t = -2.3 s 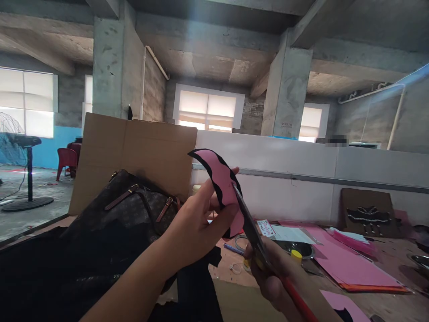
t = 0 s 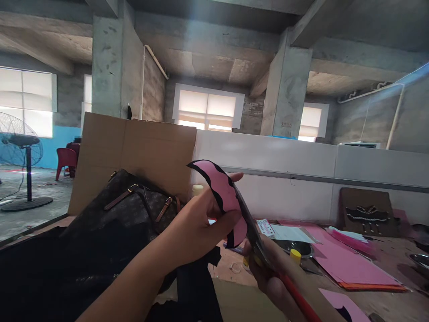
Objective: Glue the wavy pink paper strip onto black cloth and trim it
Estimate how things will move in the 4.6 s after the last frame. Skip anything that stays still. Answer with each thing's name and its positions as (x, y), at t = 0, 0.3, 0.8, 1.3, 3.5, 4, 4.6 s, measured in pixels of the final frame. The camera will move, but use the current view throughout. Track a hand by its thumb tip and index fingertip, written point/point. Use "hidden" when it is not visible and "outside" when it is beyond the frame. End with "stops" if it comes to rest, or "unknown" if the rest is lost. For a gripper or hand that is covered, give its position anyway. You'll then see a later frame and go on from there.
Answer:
left hand: (236, 213)/(237, 175) (238, 212)/(238, 175) (236, 214)/(241, 175) (239, 207)/(230, 173) (248, 205)/(246, 207) (245, 202)/(243, 217) (245, 205)/(242, 216)
right hand: (245, 271)/(241, 259) (254, 272)/(240, 255) (247, 278)/(240, 262) (264, 268)/(243, 258) (274, 270)/(242, 253) (280, 268)/(245, 248) (280, 268)/(246, 251)

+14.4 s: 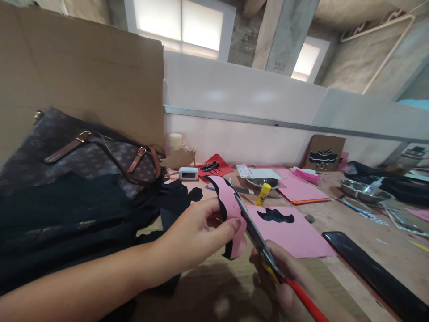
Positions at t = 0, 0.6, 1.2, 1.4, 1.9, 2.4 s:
right hand: (261, 289)/(248, 269) (274, 291)/(250, 265) (260, 289)/(249, 266) (261, 288)/(248, 265) (254, 269)/(248, 264) unknown

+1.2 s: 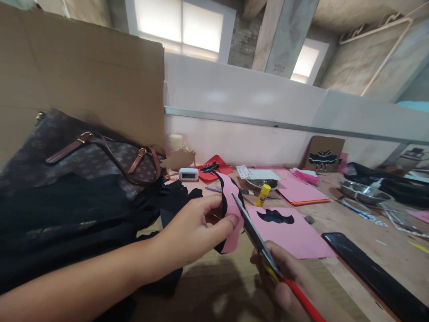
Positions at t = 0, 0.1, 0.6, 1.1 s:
left hand: (240, 216)/(238, 227) (244, 220)/(239, 230) stops
right hand: (260, 289)/(249, 267) (260, 288)/(248, 266) (254, 269)/(247, 264) unknown

